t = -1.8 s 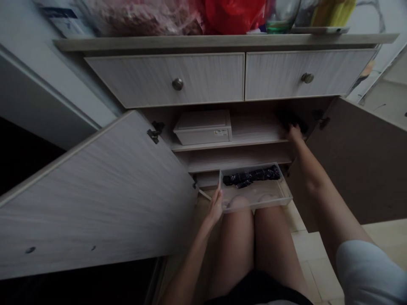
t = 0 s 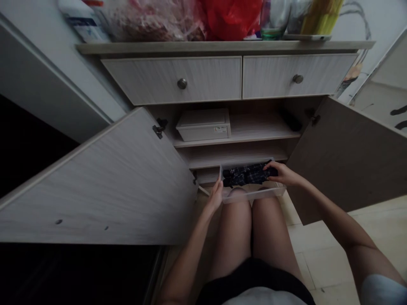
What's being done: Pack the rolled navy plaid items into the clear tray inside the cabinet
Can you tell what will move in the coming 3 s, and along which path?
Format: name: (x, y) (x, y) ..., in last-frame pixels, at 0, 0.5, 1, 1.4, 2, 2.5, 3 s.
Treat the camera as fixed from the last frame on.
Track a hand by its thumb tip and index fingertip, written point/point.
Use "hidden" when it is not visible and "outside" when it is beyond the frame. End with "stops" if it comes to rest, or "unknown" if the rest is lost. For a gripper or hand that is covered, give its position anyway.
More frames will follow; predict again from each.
navy blue folded umbrella: (291, 119) (291, 119) (290, 121) (288, 119) (277, 128) (259, 179) (251, 189)
right hand: (268, 178)/(264, 172) (269, 180)/(262, 175) (287, 133)/(290, 127) (282, 126)/(291, 124) (284, 133)/(289, 134) (280, 179)/(282, 174) (270, 187)/(272, 185)

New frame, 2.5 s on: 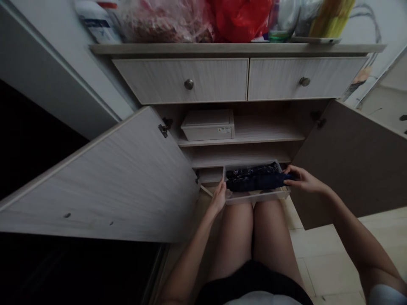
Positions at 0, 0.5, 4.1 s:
clear plastic tray: (255, 184) (255, 183) (283, 160)
white plastic drawer case: (209, 125) (209, 125) (219, 152)
dark patterned folded umbrella: (252, 172) (252, 172) (280, 148)
navy plaid folded umbrella: (253, 181) (253, 181) (279, 157)
navy blue folded umbrella: (263, 181) (254, 190) (281, 167)
left hand: (226, 179)/(226, 174) (226, 178)/(226, 174) (186, 154)/(193, 155)
right hand: (284, 182)/(286, 177) (272, 189)/(275, 188) (308, 151)/(304, 150)

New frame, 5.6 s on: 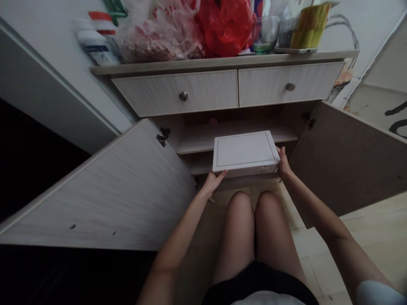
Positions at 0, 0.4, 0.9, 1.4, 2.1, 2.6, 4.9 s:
white plastic drawer case: (245, 153) (240, 142) (237, 135) (237, 130) (235, 126) (234, 123) (236, 127)
left-hinged wood-grain cabinet door: (120, 192) (120, 192) (120, 192) (120, 192) (120, 192) (120, 192) (176, 180)
left hand: (228, 168)/(224, 163) (225, 150)/(222, 148) (227, 145)/(213, 135) (234, 148)/(230, 136) (232, 137)/(228, 125) (231, 133)/(227, 122) (174, 207)/(171, 207)
right hand: (282, 147)/(265, 147) (277, 129)/(259, 134) (267, 129)/(268, 123) (247, 146)/(247, 133) (243, 134)/(244, 123) (241, 129)/(242, 120) unknown

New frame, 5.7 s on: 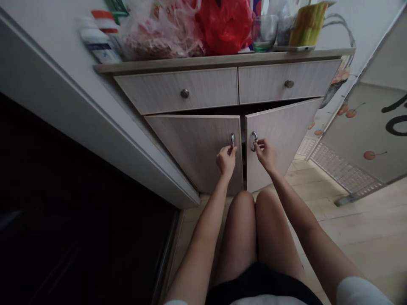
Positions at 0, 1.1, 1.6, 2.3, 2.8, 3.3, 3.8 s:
left-hinged wood-grain cabinet door: (203, 152) (197, 145) (199, 146) (200, 148) (200, 148) (199, 148) (198, 157)
left hand: (234, 148)/(234, 149) (237, 135)/(236, 136) (237, 135)/(236, 136) (225, 138)/(223, 126) (223, 146)/(220, 135) (238, 135)/(236, 132) (228, 159)/(227, 158)
right hand: (254, 141)/(256, 145) (245, 130)/(246, 133) (245, 131)/(246, 133) (261, 142)/(261, 122) (262, 143)/(260, 126) (243, 128)/(243, 129) (265, 149)/(264, 152)

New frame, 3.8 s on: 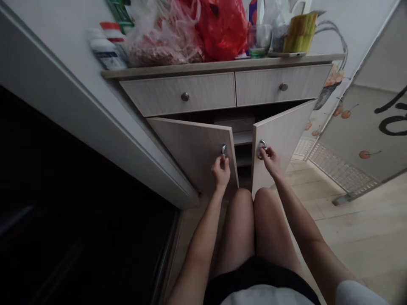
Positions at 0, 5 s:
white plastic drawer case: (240, 124) (200, 132)
left-hinged wood-grain cabinet door: (198, 157) (133, 183)
right-hinged wood-grain cabinet door: (280, 144) (313, 144)
left hand: (227, 158)/(225, 158) (192, 137)/(186, 134)
right hand: (262, 149)/(261, 152) (243, 115)/(244, 113)

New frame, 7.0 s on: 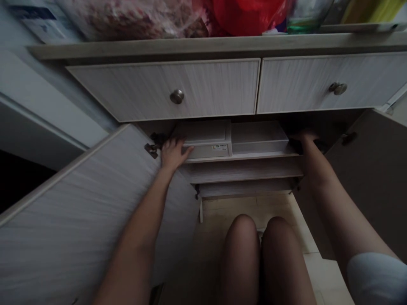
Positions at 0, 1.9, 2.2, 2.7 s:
white plastic drawer case: (203, 141) (187, 234) (187, 234) hidden
left-hinged wood-grain cabinet door: (102, 220) (171, 213) (195, 187) (204, 169)
right-hinged wood-grain cabinet door: (372, 180) (360, 202) (333, 188) (308, 169)
left hand: (192, 147)/(186, 139) (152, 269)/(158, 251) (217, 219)/(221, 210) (249, 169)/(248, 169)
right hand: (288, 131)/(310, 129) outside/(383, 237) (331, 217)/(321, 210) (271, 162)/(271, 165)

